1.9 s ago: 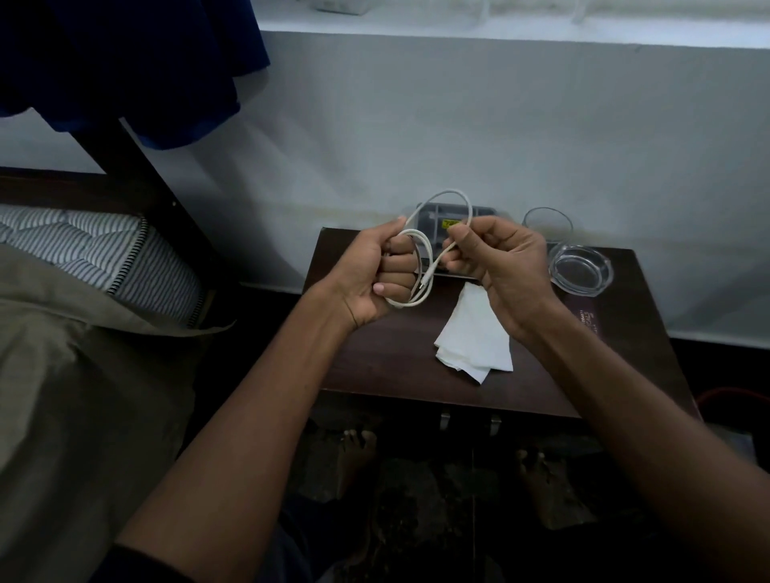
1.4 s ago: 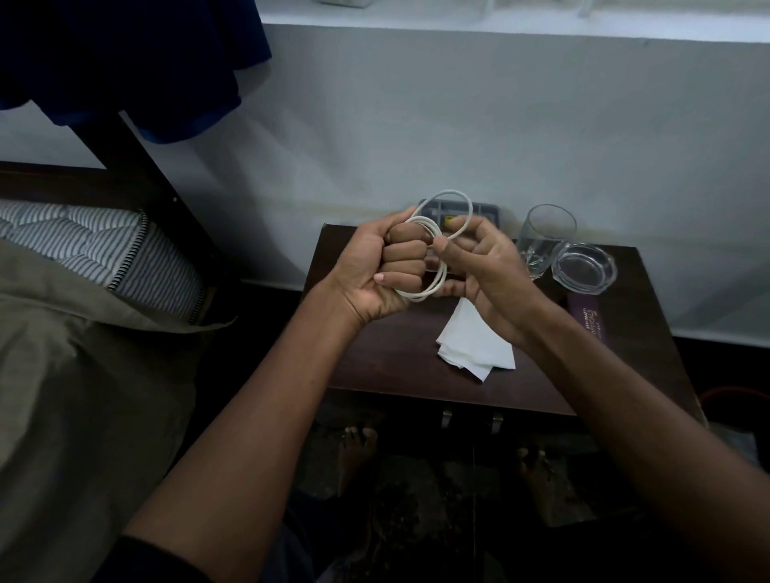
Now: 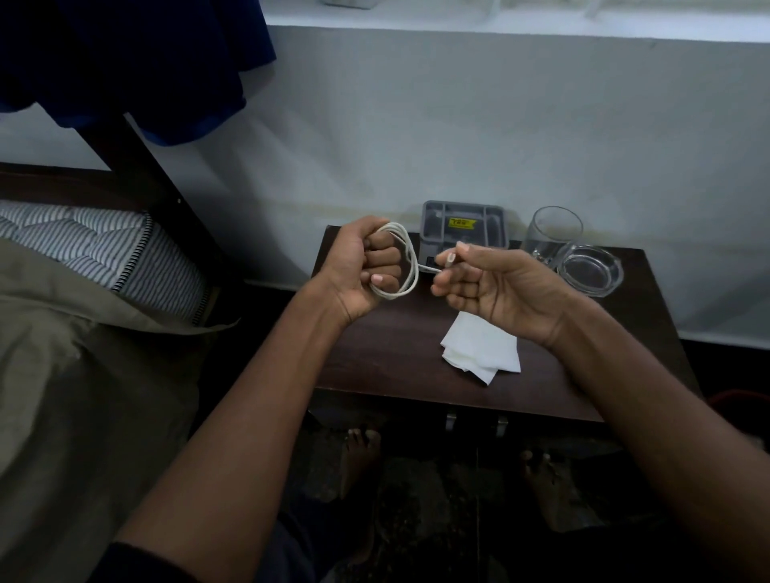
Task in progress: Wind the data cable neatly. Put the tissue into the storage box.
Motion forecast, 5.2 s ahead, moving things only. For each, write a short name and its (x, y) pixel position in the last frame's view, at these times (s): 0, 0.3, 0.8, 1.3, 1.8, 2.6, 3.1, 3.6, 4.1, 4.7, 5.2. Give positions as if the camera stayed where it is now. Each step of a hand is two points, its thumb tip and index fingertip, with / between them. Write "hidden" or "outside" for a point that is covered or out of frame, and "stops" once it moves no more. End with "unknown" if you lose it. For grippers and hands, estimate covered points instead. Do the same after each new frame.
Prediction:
white data cable: (404, 261) (415, 260) (424, 261) (439, 272) (421, 256) (428, 255) (434, 254) (413, 260) (385, 255) stops
left hand: (391, 230)/(362, 247) (411, 234)/(378, 247) (425, 230)/(390, 249) (423, 222)/(431, 262) (391, 206)/(406, 238) (400, 234)/(421, 246) (395, 249)/(410, 255) (396, 250)/(393, 257) (374, 272)/(373, 273) (409, 280)/(420, 274) (484, 309)/(483, 302)
right hand: (458, 253)/(441, 260) (428, 266)/(431, 269) (433, 277)/(446, 278) (432, 291)/(436, 270) (429, 311)/(431, 287) (436, 302)/(424, 290) (450, 282)/(447, 276) (429, 280)/(425, 279) (392, 290)/(377, 281) (438, 291)/(429, 273) (514, 314)/(516, 293)

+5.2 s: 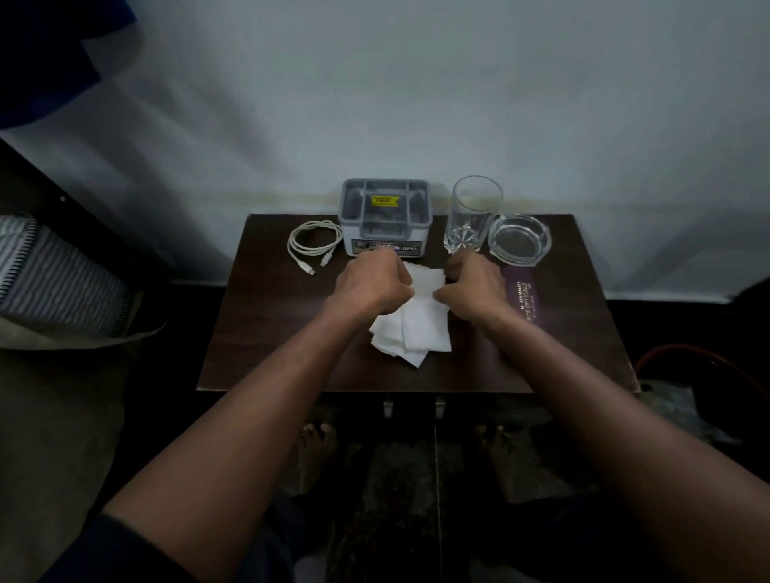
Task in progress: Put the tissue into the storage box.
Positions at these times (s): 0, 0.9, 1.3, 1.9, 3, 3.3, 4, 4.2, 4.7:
stack of white tissues: (413, 316) (406, 301) (393, 232) (342, 238) (349, 231) (336, 232) (338, 220) (338, 218) (340, 231)
left hand: (409, 291)/(409, 283) (416, 298)/(401, 278) (385, 205)/(382, 203) (326, 208)/(337, 210) (351, 204)/(350, 205) (332, 207)/(336, 216) (310, 212)/(331, 214) (294, 185)/(333, 201) (346, 225)/(330, 207)
right hand: (443, 293)/(446, 270) (412, 269)/(433, 273) (421, 219)/(407, 219) (372, 227)/(370, 225) (365, 215)/(357, 204) (353, 212)/(373, 226) (360, 209)/(363, 209) (362, 220)/(364, 220) (364, 245)/(370, 240)

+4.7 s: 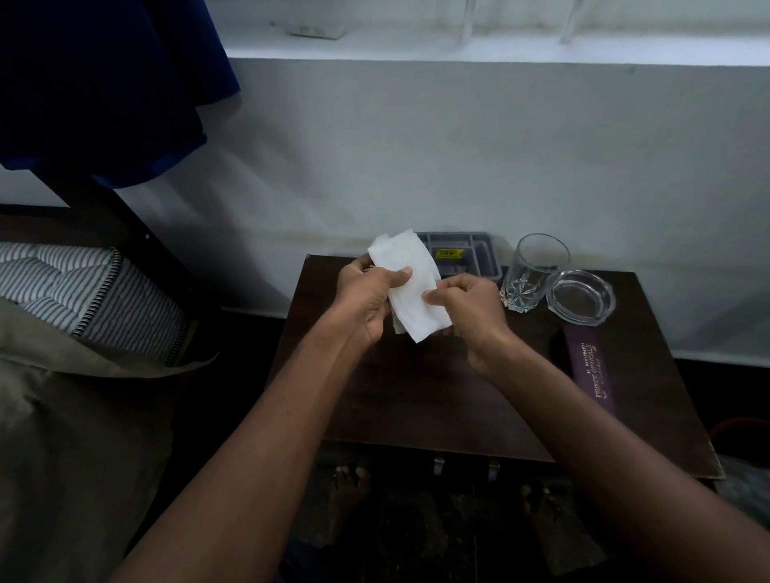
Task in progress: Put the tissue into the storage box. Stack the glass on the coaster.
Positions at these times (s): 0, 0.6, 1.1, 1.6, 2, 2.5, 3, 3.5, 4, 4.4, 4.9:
stack of white tissues: (409, 285) (409, 255) (386, 221) (399, 216) (406, 233) (429, 251) (423, 249) stops
clear drinking glass: (534, 272) (534, 272) (534, 272) (534, 272) (534, 272) (534, 272) (534, 272) (543, 264) (624, 248) (629, 268) (606, 271)
left hand: (412, 278)/(394, 257) (409, 251)/(397, 230) (387, 229)/(373, 217) (414, 237)/(391, 223) (415, 268)/(400, 234) (406, 262)/(418, 232) (493, 276)/(510, 253) (530, 282)/(526, 226) (578, 279)/(581, 232) (604, 314)/(565, 250) (610, 295)/(583, 271)
right hand: (428, 297)/(434, 293) (425, 282)/(425, 271) (427, 273)/(441, 262) (441, 261)/(428, 235) (438, 262)/(421, 247) (450, 277)/(425, 244) (537, 278)/(555, 215) (537, 284)/(554, 250) (600, 255)/(639, 229) (603, 274)/(643, 252) (582, 282)/(617, 255)

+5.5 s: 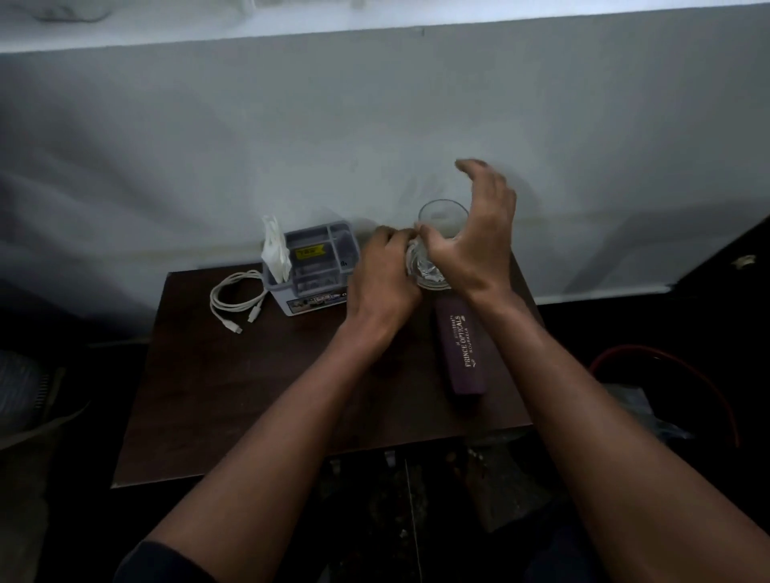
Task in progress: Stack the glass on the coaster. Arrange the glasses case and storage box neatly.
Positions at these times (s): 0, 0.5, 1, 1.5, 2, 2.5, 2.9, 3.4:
purple glasses case: (461, 345) (461, 345) (461, 345) (426, 335) (387, 306) (376, 273) stops
left hand: (413, 271)/(413, 236) (320, 279)/(338, 251) (347, 267)/(353, 247) (400, 298)/(397, 280) (380, 304)/(382, 285) (373, 305)/(380, 287) (373, 291)/(377, 281) (347, 381)/(339, 356)
right hand: (423, 225)/(460, 175) (361, 277)/(349, 261) (385, 291)/(384, 285) (397, 341)/(437, 295) (383, 344)/(383, 277) (390, 307)/(381, 282) (390, 292)/(392, 291) (358, 350)/(370, 344)

